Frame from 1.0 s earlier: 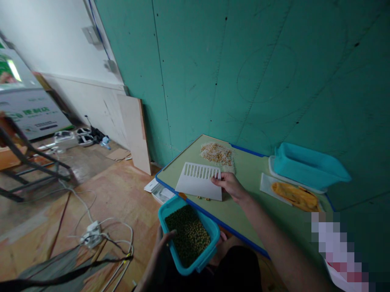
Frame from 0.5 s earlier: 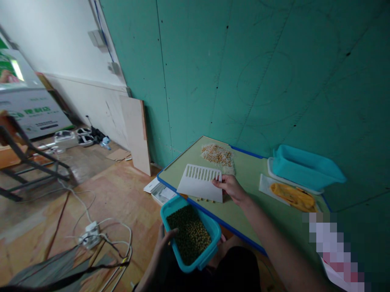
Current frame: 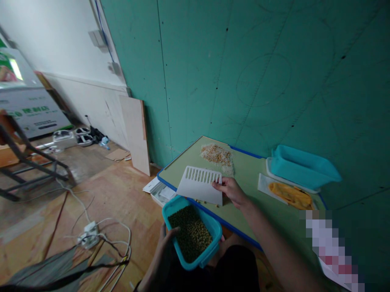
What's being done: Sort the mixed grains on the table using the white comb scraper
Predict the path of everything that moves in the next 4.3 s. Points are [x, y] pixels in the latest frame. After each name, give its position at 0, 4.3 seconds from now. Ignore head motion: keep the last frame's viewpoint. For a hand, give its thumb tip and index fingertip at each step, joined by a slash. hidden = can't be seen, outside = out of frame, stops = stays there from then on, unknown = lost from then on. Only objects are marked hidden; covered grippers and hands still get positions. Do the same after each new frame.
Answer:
white comb scraper: [200, 185] [188, 181]
teal container of green beans: [191, 232] [176, 223]
left hand: [180, 225]/[174, 214] [166, 217]/[160, 212]
right hand: [210, 184]/[211, 187] [197, 187]/[194, 190]

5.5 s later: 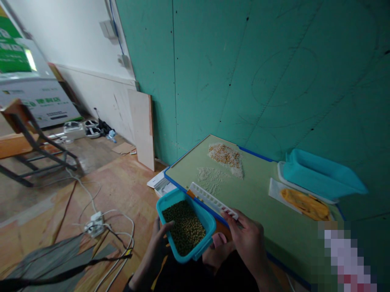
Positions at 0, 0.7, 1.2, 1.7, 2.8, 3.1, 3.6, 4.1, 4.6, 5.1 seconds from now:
white comb scraper: [212, 203] [205, 194] [198, 191] [197, 190] [213, 208] [213, 208] [216, 201] [214, 200] [212, 203] [211, 200]
teal container of green beans: [185, 225] hidden hidden [179, 220] stops
right hand: [225, 212]/[219, 210] [217, 202]/[212, 201] [210, 197]/[204, 199] [209, 196]/[204, 198] [227, 219]/[222, 218] [226, 219]/[220, 217] [227, 215]/[224, 212] [226, 211]/[223, 209] [223, 214]/[219, 213] [221, 210]/[218, 209]

